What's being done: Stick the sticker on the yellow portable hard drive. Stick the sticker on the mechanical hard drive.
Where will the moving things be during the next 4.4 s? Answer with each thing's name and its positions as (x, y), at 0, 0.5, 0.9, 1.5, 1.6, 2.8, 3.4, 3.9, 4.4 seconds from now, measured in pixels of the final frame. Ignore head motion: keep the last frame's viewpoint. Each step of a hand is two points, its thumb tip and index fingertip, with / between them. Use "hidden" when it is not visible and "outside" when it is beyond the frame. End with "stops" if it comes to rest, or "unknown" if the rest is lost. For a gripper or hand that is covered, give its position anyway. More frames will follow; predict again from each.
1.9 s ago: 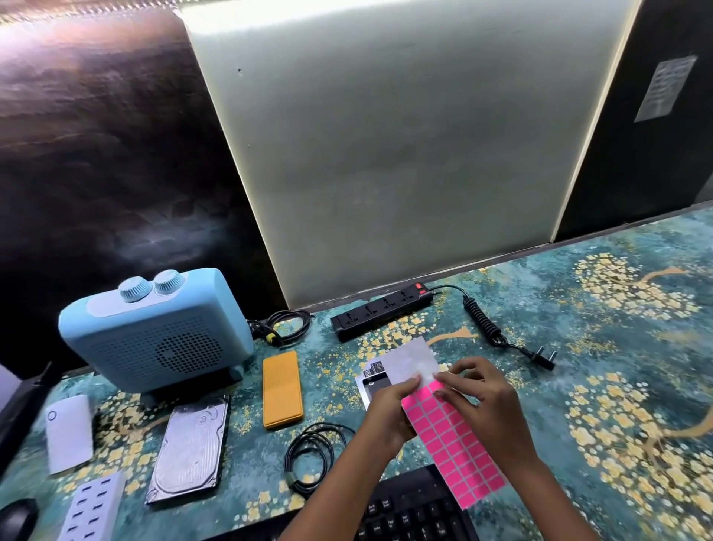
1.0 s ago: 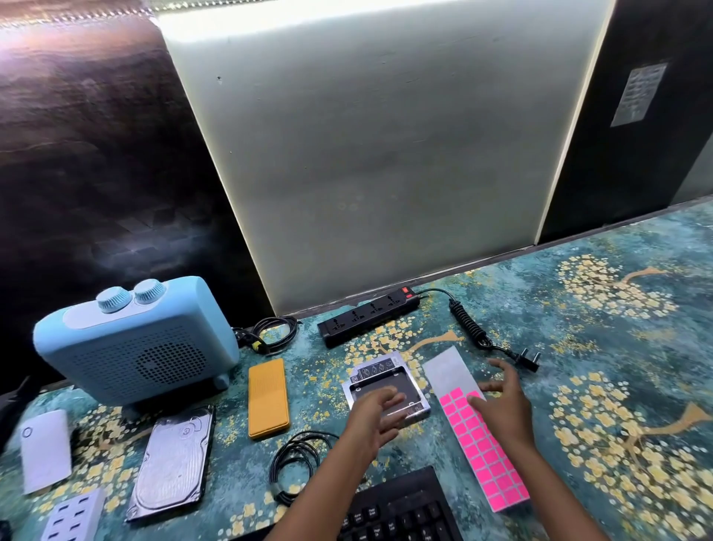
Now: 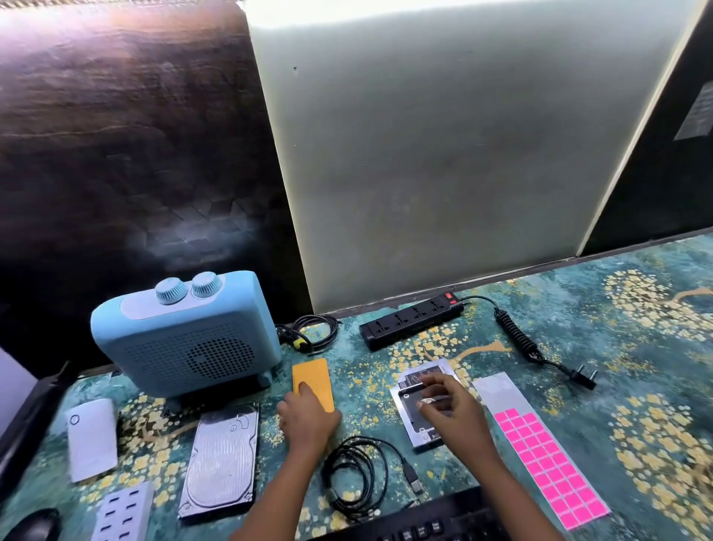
sheet of pink stickers: (538, 448) (538, 448) (538, 448) (538, 448) (538, 448) (538, 448) (538, 448) (528, 448) (521, 419)
yellow portable hard drive: (313, 386) (305, 380) (326, 410) (338, 412) (340, 413) (323, 401) (329, 405) stops
small pink sticker: hidden (355, 367) (331, 365) (338, 363) (340, 364) hidden hidden hidden hidden
left hand: (338, 409)/(300, 392) (301, 355)/(343, 357) (300, 377)/(360, 368) (317, 381)/(375, 379) (315, 382)/(375, 380) (297, 366)/(317, 390) (327, 393)/(322, 381) (444, 412)/(444, 399) (469, 396)/(458, 388)
right hand: (419, 403)/(418, 383) (356, 372)/(356, 368) (331, 361)/(336, 361) (331, 363)/(356, 336) (335, 366)/(357, 338) (336, 392)/(334, 391) (382, 391)/(377, 377) (531, 447)/(544, 418) (504, 418)/(508, 409)

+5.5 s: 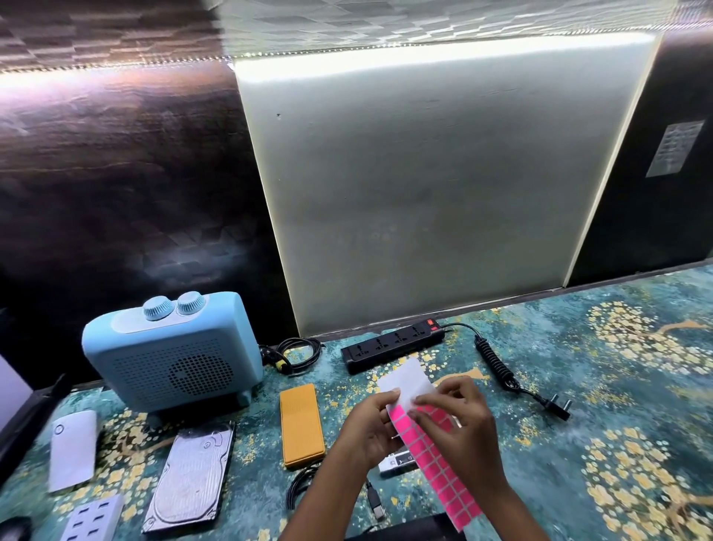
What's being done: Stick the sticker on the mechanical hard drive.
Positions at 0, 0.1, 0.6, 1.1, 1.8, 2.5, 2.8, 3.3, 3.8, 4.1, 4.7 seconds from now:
sheet of pink stickers: (429, 444) (431, 444) (505, 467) (478, 456) stops
silver mechanical hard drive: (191, 476) (191, 476) (191, 476) (191, 476) (200, 470) (146, 449) (105, 483) (110, 480) (144, 475) (151, 470) (216, 476)
small pink sticker: hidden hidden (523, 400) (439, 408) (298, 422) (193, 443) (135, 423) (121, 434) (141, 431) (133, 434) hidden
left hand: (401, 397)/(406, 409) (400, 395)/(407, 403) (415, 405)/(425, 406) (391, 412)/(398, 414) (231, 462)/(174, 450) (129, 448)/(162, 441) (82, 443)/(150, 427) (85, 456)/(155, 439) (87, 426)/(177, 409) (104, 415)/(183, 414) (179, 432)/(216, 448)
right hand: (413, 410)/(414, 393) (419, 406)/(428, 372) (503, 436)/(518, 402) (488, 439)/(492, 406) (287, 454)/(292, 420) (195, 448)/(177, 443) (134, 428)/(140, 410) (111, 435)/(150, 419) (130, 433)/(184, 390) (169, 428)/(200, 400) (217, 467)/(212, 478)

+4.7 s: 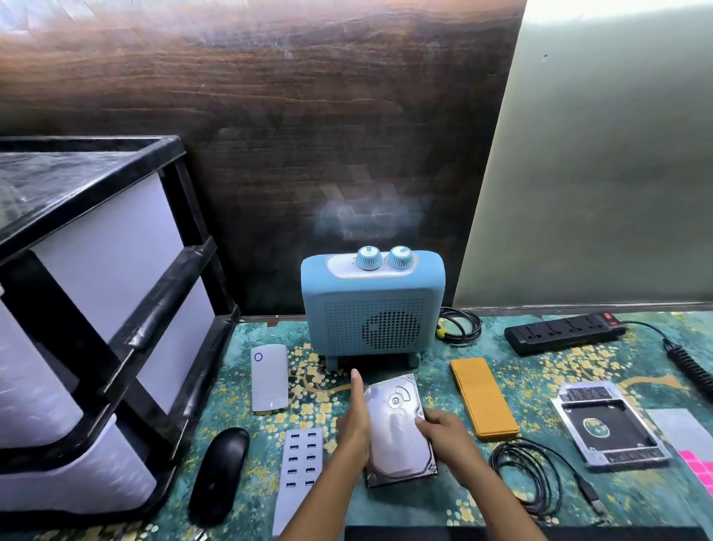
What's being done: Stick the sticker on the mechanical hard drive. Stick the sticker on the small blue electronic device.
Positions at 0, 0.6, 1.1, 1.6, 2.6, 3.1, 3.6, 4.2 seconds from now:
sheet of pink stickers: (691, 448) (691, 448) (691, 448) outside (665, 440) (666, 454) (661, 458) (666, 452)
small pink sticker: hidden hidden hidden hidden hidden hidden (679, 431) outside
left hand: (362, 381)/(373, 401) (384, 406)/(384, 407) (494, 410)/(492, 392) (604, 413)/(601, 399) (632, 384)/(642, 396) (647, 406)/(661, 417) (643, 416)/(657, 421) (630, 405)/(633, 410)
right hand: (414, 424)/(420, 434) (429, 430)/(429, 413) (572, 427)/(568, 412) outside (681, 437)/(675, 409) (670, 433)/(665, 412) (686, 432)/(668, 416) (707, 419)/outside

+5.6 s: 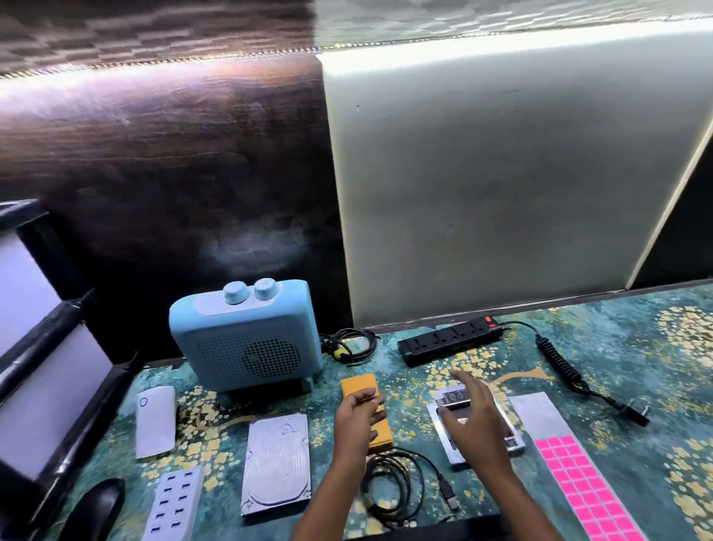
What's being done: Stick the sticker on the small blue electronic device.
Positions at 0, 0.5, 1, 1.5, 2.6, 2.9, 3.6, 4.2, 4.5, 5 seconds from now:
small blue fan heater: (247, 339) (247, 339) (244, 337) (234, 327) (239, 366) (234, 366) (226, 366) (226, 370) (229, 376) (234, 326)
small pink sticker: hidden hidden hidden (336, 291) (233, 385) (233, 377) (238, 376) (233, 385) (241, 403) hidden
left hand: (372, 399)/(374, 393) (214, 376)/(181, 355) (204, 385)/(212, 343) (187, 328)/(209, 329) (197, 343)/(203, 377) (195, 343)/(196, 377) (193, 345)/(197, 379) (191, 347)/(198, 382) (190, 359)/(199, 390) (172, 376)/(189, 311)
right hand: (437, 411)/(443, 373) (291, 380)/(323, 322) (286, 364)/(327, 312) (292, 339)/(334, 289) (235, 387)/(239, 370) (240, 378)/(247, 358) (248, 364)/(267, 337) (239, 381)/(286, 315) (286, 336)/(298, 358) (278, 335)/(287, 331)

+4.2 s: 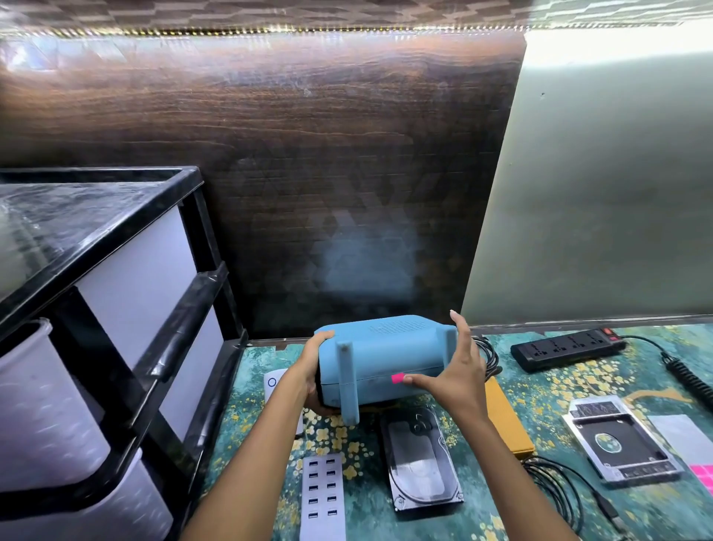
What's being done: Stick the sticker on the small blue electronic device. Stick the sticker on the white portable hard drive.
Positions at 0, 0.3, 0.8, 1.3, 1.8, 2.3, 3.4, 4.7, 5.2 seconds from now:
sheet of pink stickers: (691, 452) (691, 452) (691, 452) (691, 452) (691, 452) (691, 452) outside outside outside
small blue fan heater: (388, 361) (389, 368) (402, 317) (384, 330) stops
small pink sticker: (398, 378) (399, 396) hidden hidden hidden hidden hidden hidden hidden
left hand: (338, 334)/(346, 370) (349, 347)/(349, 378) (343, 362)/(340, 297) (346, 365)/(325, 320) (350, 380)/(322, 356) (538, 437)/(535, 409) (683, 427)/(662, 412) (703, 433)/(703, 439) (703, 432)/(701, 438)
right hand: (405, 374)/(453, 311) (451, 332)/(446, 355) (443, 331)/(447, 327) (428, 336)/(434, 313) (448, 369)/(458, 343) (631, 449)/(630, 429) outside outside outside

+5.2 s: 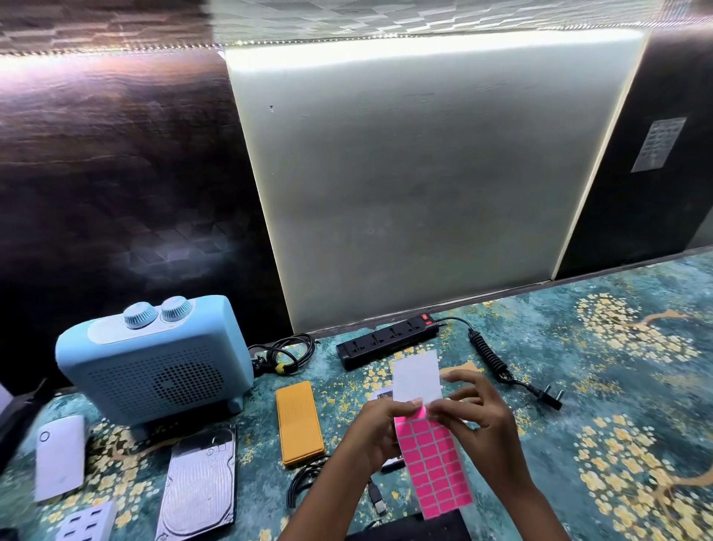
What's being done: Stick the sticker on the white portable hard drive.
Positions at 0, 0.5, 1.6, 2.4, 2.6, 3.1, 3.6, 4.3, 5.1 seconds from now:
sheet of pink stickers: (429, 437) (461, 438) (459, 464) stops
small pink sticker: (421, 412) (482, 378) (296, 422) (39, 477) (24, 459) (19, 464) (22, 460) (28, 460) (5, 466)
left hand: (423, 407)/(423, 413) (421, 410)/(419, 406) (235, 452)/(233, 448) (54, 477)/(46, 455) (58, 482)/(53, 463) (55, 479)/(54, 458) (52, 481)/(55, 461) (45, 480)/(50, 459) (79, 459)/(83, 428)
right hand: (432, 413)/(427, 403) (463, 422)/(477, 377) (280, 462)/(296, 418) (59, 477)/(65, 467) (38, 462)/(41, 462) (41, 464)/(42, 460) (51, 458)/(44, 456) (39, 458)/(74, 425) (216, 442)/(203, 426)

